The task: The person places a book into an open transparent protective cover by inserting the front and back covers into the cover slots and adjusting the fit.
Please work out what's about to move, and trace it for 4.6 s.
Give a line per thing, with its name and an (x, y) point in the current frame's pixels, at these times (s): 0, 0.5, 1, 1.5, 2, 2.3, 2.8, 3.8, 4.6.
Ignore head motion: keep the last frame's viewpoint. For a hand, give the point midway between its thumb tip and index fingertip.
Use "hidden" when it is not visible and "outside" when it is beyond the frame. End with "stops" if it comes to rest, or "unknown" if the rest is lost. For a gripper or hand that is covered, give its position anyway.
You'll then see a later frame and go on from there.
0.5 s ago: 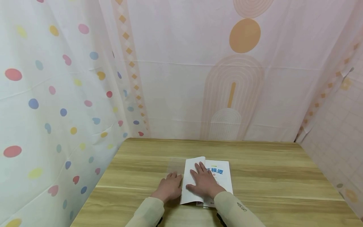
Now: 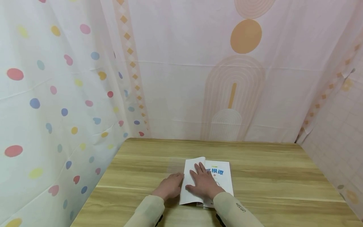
right hand: (180, 177) (179, 177) (182, 173) (187, 172) (186, 172) unknown

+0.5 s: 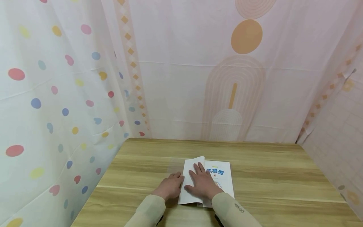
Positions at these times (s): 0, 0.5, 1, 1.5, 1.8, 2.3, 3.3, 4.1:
right hand: (179, 177) (183, 173) (187, 172) (187, 173) unknown

